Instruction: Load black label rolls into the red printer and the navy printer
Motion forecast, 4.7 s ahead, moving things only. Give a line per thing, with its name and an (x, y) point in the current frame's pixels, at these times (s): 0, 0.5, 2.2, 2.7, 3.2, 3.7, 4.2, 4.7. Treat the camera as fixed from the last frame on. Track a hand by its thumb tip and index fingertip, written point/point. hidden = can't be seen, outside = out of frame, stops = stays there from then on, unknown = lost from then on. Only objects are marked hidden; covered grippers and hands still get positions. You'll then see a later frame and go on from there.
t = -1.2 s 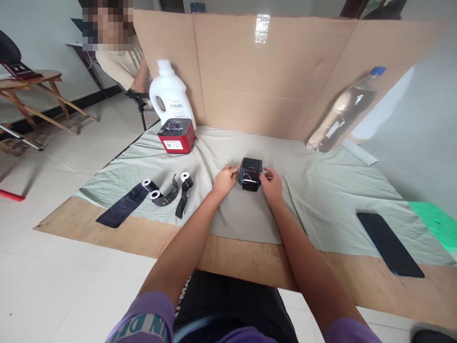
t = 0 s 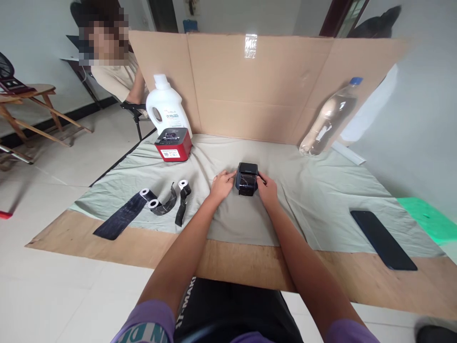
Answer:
black label roll: (184, 188) (184, 188) (184, 188) (181, 187) (232, 162) (245, 168) stops
black label roll: hidden (247, 174) (195, 179) (194, 175) (193, 171) stops
left hand: (230, 178)/(238, 173) (239, 177)/(237, 172) stops
right hand: (259, 177)/(256, 172) (257, 167)/(254, 161) (189, 181)/(183, 179) (181, 190)/(182, 188) (233, 161)/(229, 156) (247, 166)/(241, 163) (250, 169)/(248, 165) (249, 169)/(251, 164)

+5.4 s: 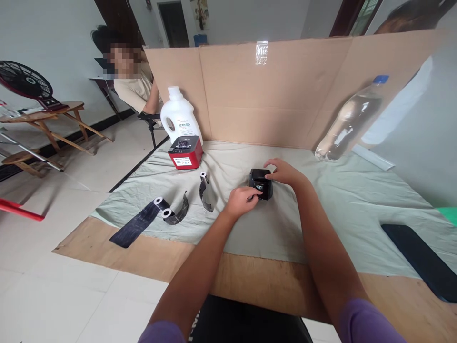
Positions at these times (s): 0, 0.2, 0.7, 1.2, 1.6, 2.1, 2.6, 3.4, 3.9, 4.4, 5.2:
navy label printer: (261, 184) (261, 184) (260, 185) (259, 184) (273, 178) (328, 169) stops
red label printer: (186, 152) (186, 152) (186, 152) (186, 152) (186, 152) (186, 152) (186, 152) (186, 152) (203, 143) (266, 182) (262, 184)
left hand: (255, 195)/(262, 194) (255, 197)/(261, 195) (257, 198)/(263, 195) (257, 189)/(252, 177) (275, 192)/(266, 173) (333, 183)/(320, 169) (331, 191)/(316, 175) (173, 149)/(175, 149) (190, 142)/(191, 139) (258, 189)/(249, 172) (252, 192)/(250, 185)
right hand: (266, 174)/(263, 167) (265, 174)/(262, 163) (260, 177)/(261, 170) (260, 174)/(263, 176) (281, 161)/(272, 169) (349, 152)/(328, 161) (361, 143)/(347, 143) unknown

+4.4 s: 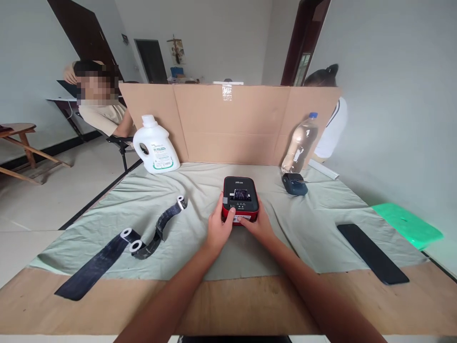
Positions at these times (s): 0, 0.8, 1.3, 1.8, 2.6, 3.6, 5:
black label roll: hidden hidden hidden hidden hidden (235, 197) (143, 197)
left hand: (232, 207)/(223, 192) (227, 211)/(225, 204) (227, 208)/(223, 205) (227, 208)/(223, 206) (226, 210)/(226, 197) stops
right hand: (239, 217)/(252, 191) (245, 214)/(253, 193) (250, 210)/(252, 193) (251, 209)/(252, 193) (251, 210)/(254, 192) (247, 181)/(249, 195) (144, 201)/(142, 193)

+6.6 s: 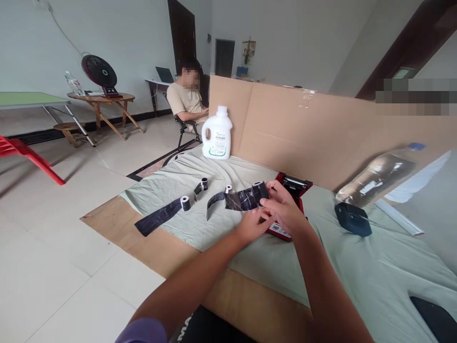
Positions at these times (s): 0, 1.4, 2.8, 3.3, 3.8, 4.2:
red label printer: (287, 208) (290, 212) (281, 203) (214, 158) (215, 163) (215, 163)
black label roll: (259, 193) (290, 214) hidden hidden hidden hidden
left hand: (272, 213)/(272, 214) (276, 223)/(286, 222) (270, 198)/(275, 191) (206, 155)/(206, 155) (204, 153)/(207, 149) (284, 249)/(289, 235)
right hand: (259, 199)/(265, 191) (312, 183)/(306, 182) unknown

